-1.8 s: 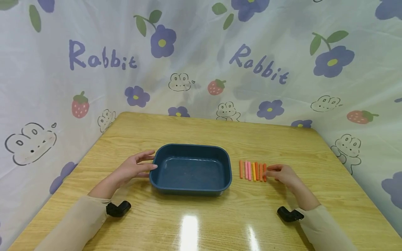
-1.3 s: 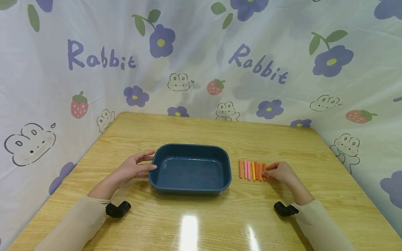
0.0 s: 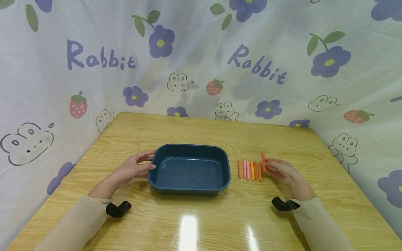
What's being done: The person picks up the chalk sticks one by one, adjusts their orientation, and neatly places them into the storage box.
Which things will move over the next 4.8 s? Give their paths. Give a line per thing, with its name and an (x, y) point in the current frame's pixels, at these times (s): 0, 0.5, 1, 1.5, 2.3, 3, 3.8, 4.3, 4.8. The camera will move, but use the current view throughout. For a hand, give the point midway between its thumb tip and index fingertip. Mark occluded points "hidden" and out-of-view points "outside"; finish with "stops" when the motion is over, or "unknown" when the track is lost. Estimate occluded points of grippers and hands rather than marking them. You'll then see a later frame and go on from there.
red-orange chalk stick: (264, 162) (258, 155) (249, 148) (241, 145) (226, 141) (215, 137) (193, 142) (178, 151) (172, 156)
right hand: (260, 162) (253, 155) (246, 149) (238, 145) (221, 141) (209, 136) (186, 143) (172, 152) (164, 158)

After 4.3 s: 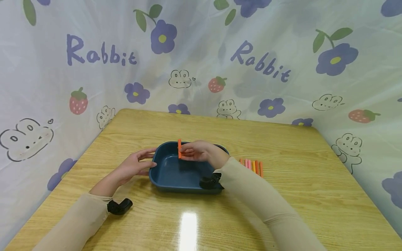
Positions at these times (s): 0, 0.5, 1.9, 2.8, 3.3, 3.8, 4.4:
red-orange chalk stick: (180, 149) (173, 154) (186, 168) stops
right hand: (173, 150) (165, 156) (174, 148) (200, 155) (219, 159) (230, 163) (246, 162)

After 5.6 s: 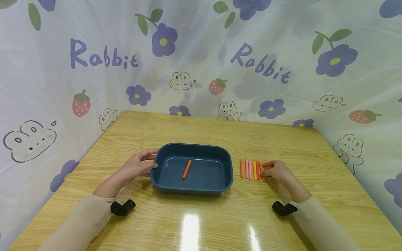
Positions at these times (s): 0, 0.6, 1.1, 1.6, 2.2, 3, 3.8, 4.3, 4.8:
light orange chalk stick: (262, 171) (265, 167) (260, 159) (251, 152) (239, 147) (221, 140) (198, 148) (188, 155) (185, 156)
right hand: (256, 171) (260, 165) (256, 157) (248, 151) (235, 146) (215, 139) (190, 148) (179, 157) (177, 157)

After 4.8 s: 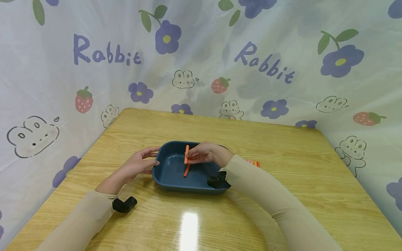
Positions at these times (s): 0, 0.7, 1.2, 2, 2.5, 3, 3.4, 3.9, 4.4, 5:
light orange chalk stick: (187, 155) (172, 166) stops
bright orange chalk stick: (258, 165) (258, 165) (258, 165) (258, 165) (258, 165) (258, 165) (258, 165) (264, 171) (263, 168) (262, 161)
right hand: (179, 156) (180, 151) (193, 144) (219, 152) (232, 157) (245, 162) (254, 164) (254, 168) (254, 169) (255, 160)

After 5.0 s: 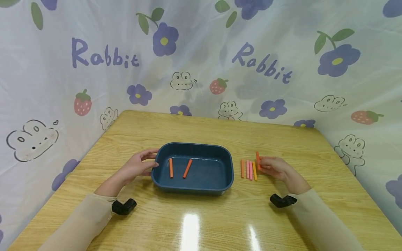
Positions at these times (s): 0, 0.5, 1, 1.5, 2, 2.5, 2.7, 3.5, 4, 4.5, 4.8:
bright orange chalk stick: (258, 161) (249, 154) (240, 150) (231, 144) (220, 140) (206, 138) (199, 139) (182, 154) (177, 160) (173, 165) (173, 165)
right hand: (254, 161) (244, 154) (235, 150) (225, 143) (214, 139) (199, 137) (193, 138) (175, 155) (172, 160) (173, 153) (177, 148)

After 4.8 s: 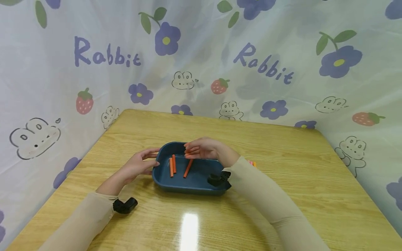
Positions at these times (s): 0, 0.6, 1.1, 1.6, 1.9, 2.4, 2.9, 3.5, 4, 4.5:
yellow chalk stick: (254, 165) (254, 165) (254, 165) (254, 165) (254, 165) (254, 165) (258, 172) (260, 168) (255, 158) (246, 150)
right hand: (178, 147) (191, 148) (212, 153) (230, 156) (238, 160) (249, 163) (248, 169) (250, 166) (248, 157) (239, 149)

